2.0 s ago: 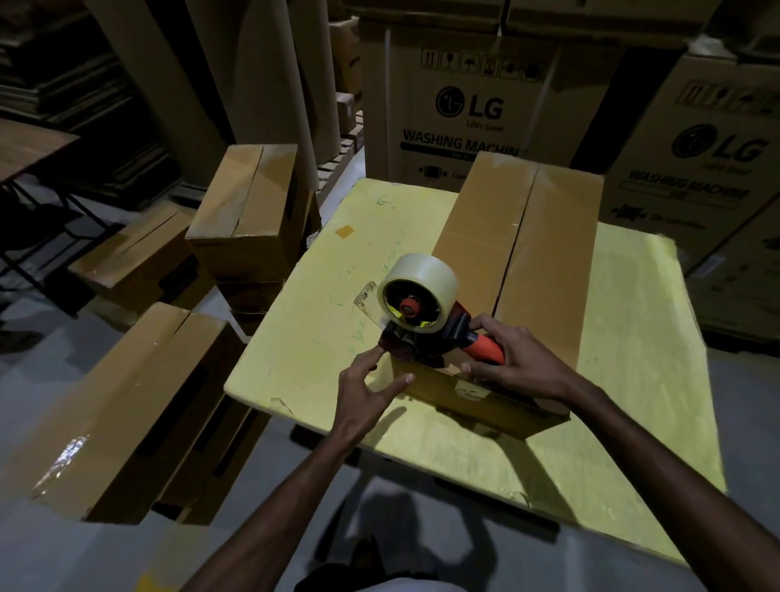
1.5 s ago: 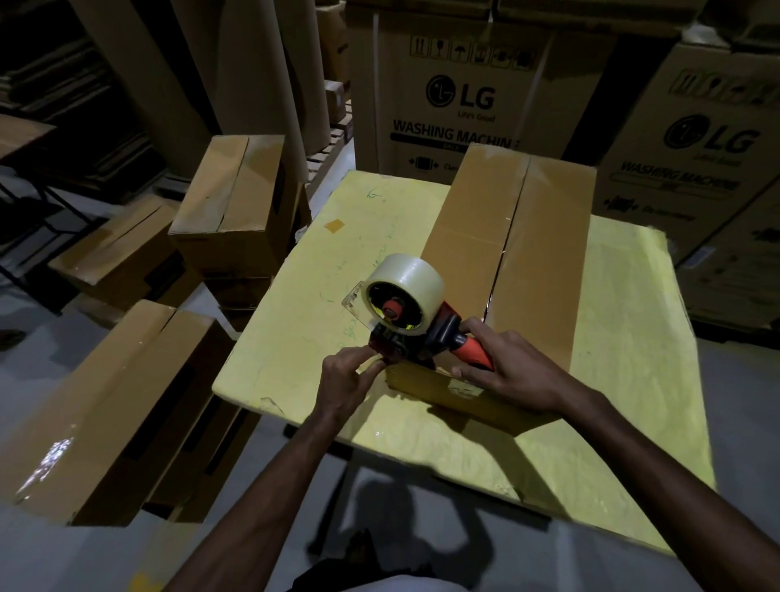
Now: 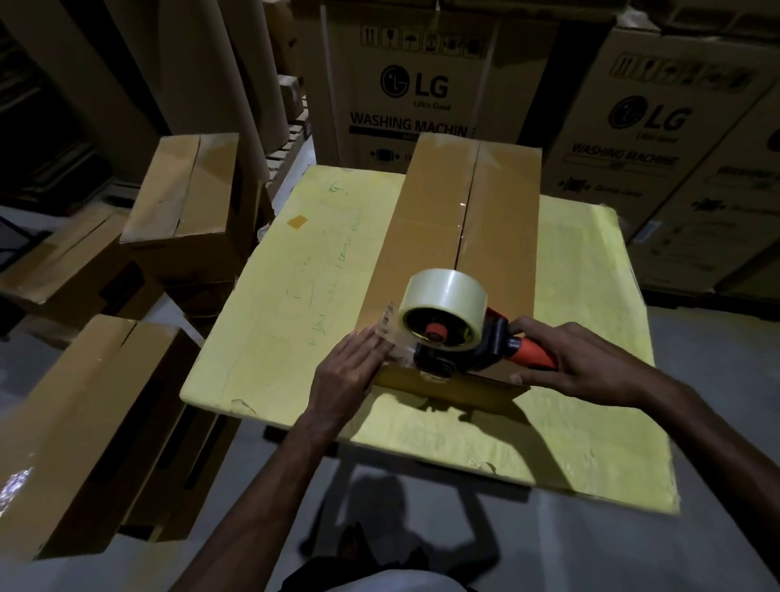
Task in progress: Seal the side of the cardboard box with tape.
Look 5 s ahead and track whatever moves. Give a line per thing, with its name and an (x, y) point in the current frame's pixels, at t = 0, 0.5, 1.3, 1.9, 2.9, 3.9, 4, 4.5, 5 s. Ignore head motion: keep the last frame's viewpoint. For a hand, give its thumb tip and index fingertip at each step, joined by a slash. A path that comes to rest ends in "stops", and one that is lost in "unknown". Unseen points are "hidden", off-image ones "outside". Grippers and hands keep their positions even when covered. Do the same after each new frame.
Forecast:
red and black tape dispenser with clear tape roll: (457, 331) (513, 346) (518, 357) (573, 376) (588, 377) (615, 396) (610, 397) (590, 392) (582, 401)
left hand: (378, 356)/(384, 338) (393, 360)/(393, 333) (439, 375)/(446, 351) (443, 373)/(454, 347) (469, 379)/(495, 367) (484, 402)/(516, 369) (496, 405)/(514, 370) (504, 395)/(512, 374) (525, 409)/(517, 402)
right hand: (511, 380)/(499, 340) (575, 397)/(561, 355) (580, 410)/(567, 366) (635, 418)/(618, 378) (650, 423)/(632, 381) (675, 433)/(660, 407) (664, 434)/(654, 414) (628, 429)/(625, 410) (617, 439)/(610, 423)

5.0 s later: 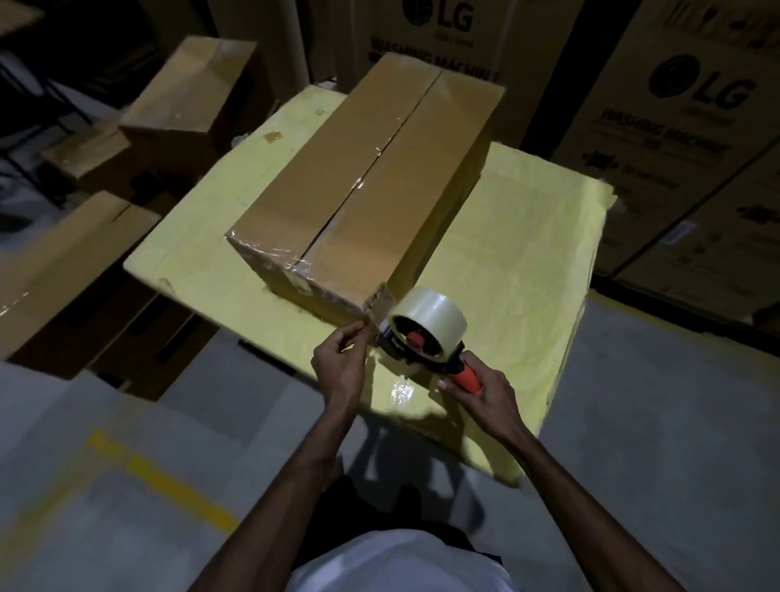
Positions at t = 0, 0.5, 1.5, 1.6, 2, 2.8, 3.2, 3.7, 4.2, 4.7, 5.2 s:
red and black tape dispenser with clear tape roll: (425, 339) (426, 334) (425, 325) (422, 325) (416, 322) (467, 344) (476, 329) (491, 330) (494, 324) stops
left hand: (365, 331)/(364, 325) (382, 329)/(381, 328) (374, 315)/(381, 315) (376, 318)/(378, 313) (377, 319)/(373, 312) (411, 292)/(413, 291) (415, 310)/(414, 306) (450, 331)/(444, 321) (472, 334)/(464, 325) (476, 332)/(466, 327) (478, 325)/(473, 327)
right hand: (440, 381)/(448, 368) (448, 381)/(461, 366) (449, 381)/(471, 366) (447, 383)/(466, 363) (436, 378)/(456, 361) (468, 376)/(490, 390) (474, 360)/(486, 377) (489, 360)/(498, 375) (490, 354)/(499, 369) (492, 352)/(501, 363) (494, 351)/(502, 362)

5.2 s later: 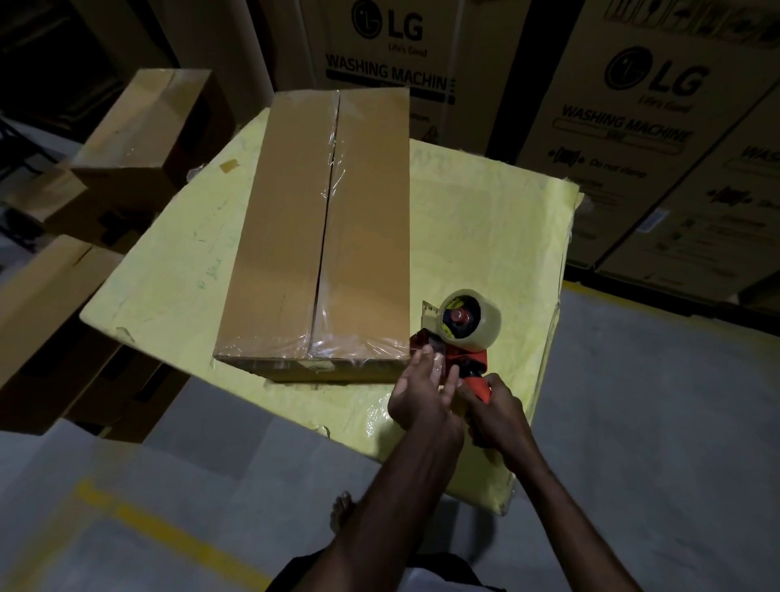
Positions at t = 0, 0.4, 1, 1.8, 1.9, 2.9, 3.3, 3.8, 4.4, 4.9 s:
red and black tape dispenser with clear tape roll: (459, 342) (459, 342) (451, 345) (458, 329) (460, 326) (431, 323) (384, 323) stops
left hand: (436, 354)/(432, 356) (431, 348)/(430, 357) (452, 384)/(453, 403) (416, 388)/(384, 360) (418, 389)/(391, 366) (309, 381)/(308, 342) (295, 384)/(306, 345) (234, 371)/(249, 339) (287, 371)/(303, 353) (308, 365)/(304, 347)
right hand: (457, 378)/(468, 387) (457, 380)/(467, 389) (450, 381)/(463, 396) (448, 364)/(452, 374) (450, 361)/(453, 371) (437, 336)/(456, 328) (279, 390)/(303, 338) (343, 387)/(370, 342) (338, 367)/(343, 351) (311, 365)/(322, 357)

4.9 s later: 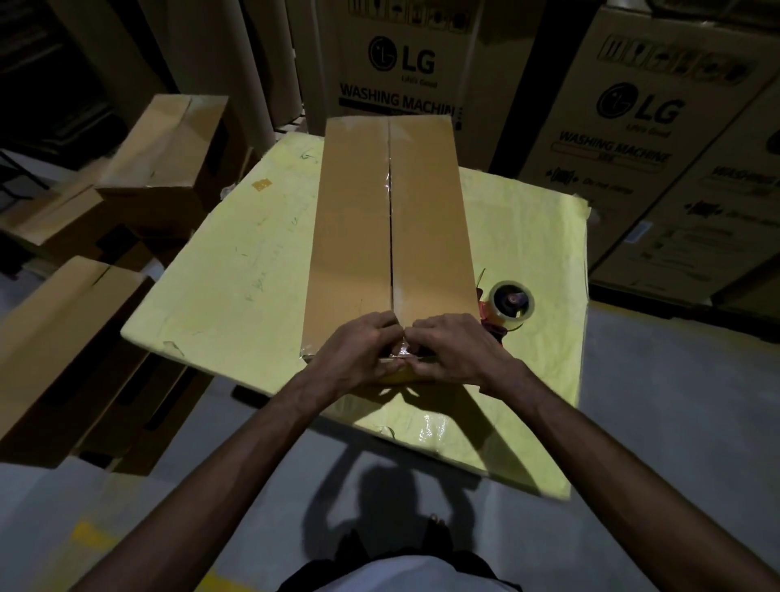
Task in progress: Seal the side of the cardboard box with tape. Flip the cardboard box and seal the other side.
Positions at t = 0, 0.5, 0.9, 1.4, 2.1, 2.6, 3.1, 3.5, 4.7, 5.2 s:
long brown cardboard box: (391, 242) (391, 242) (391, 242) (391, 242) (391, 242) (391, 242) (392, 240) (389, 242) (371, 217) (351, 178)
left hand: (403, 359)/(396, 343) (361, 358)/(333, 351) (329, 364)/(299, 347) (309, 370)/(324, 339) (308, 382)/(323, 337) (329, 375)/(313, 339) (342, 316)/(299, 295) (335, 309)/(310, 298) (319, 260)/(275, 250) (252, 133)/(230, 161)
right hand: (409, 358)/(417, 351) (444, 358)/(455, 343) (463, 360)/(473, 341) (480, 356)/(471, 338) (465, 360)/(478, 337) (465, 361)/(480, 337) (455, 317)/(487, 298) (454, 311)/(477, 303) (494, 155)/(528, 146) (464, 188)/(496, 198)

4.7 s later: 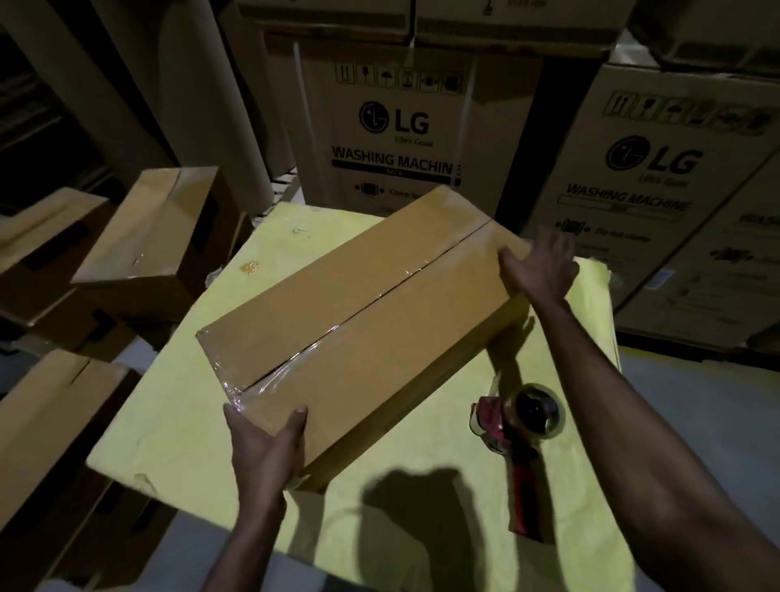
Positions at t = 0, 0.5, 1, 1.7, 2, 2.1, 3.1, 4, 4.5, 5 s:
red and black tape dispenser with clear tape roll: (519, 437) (519, 437) (519, 437) (511, 423) (519, 425) (533, 426) (512, 379) (524, 389) (505, 359) (515, 332)
long brown cardboard box: (366, 330) (342, 290) (326, 281) (317, 277) stops
left hand: (303, 404)/(250, 393) (219, 259)/(201, 278) (245, 229)/(218, 235) (357, 363)/(358, 361) (393, 396)/(396, 397) (403, 387)/(407, 390) (441, 324)/(439, 363) (437, 338)/(434, 367) (426, 321)/(431, 327) (444, 301)/(456, 295)
right hand: (504, 249)/(541, 235) (471, 296)/(510, 301) (408, 347)/(451, 353) (505, 469)/(515, 473) (503, 461)/(509, 474) (511, 461)/(515, 471) (501, 431)/(534, 422) (484, 438)/(526, 431) (459, 403)/(493, 415) (463, 372)/(500, 382)

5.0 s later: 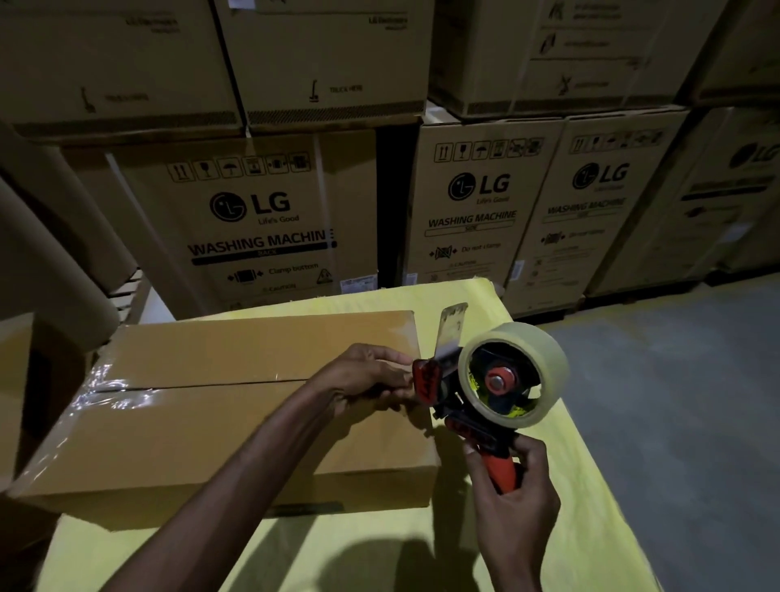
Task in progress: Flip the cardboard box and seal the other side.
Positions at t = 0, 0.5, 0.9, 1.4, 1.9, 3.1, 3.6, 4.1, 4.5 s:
red and black tape dispenser with clear tape roll: (491, 393) (468, 298) (436, 285) (431, 288) (429, 285) (430, 332) (431, 345) (439, 377) (445, 383)
left hand: (403, 383)/(409, 370) (401, 306)/(418, 290) (391, 297)/(405, 285) (395, 315)/(399, 314) (406, 310)/(404, 320) (412, 333)/(418, 335) (413, 332)/(420, 320) (419, 364)/(426, 331) (418, 371)/(431, 359)
right hand: (459, 452)/(499, 447) (459, 357)/(474, 345) (433, 335)/(449, 323) (426, 341)/(443, 327) (424, 338)/(441, 321) (436, 392)/(450, 375) (436, 410)/(452, 390) (448, 446)/(464, 429) (449, 451)/(466, 430)

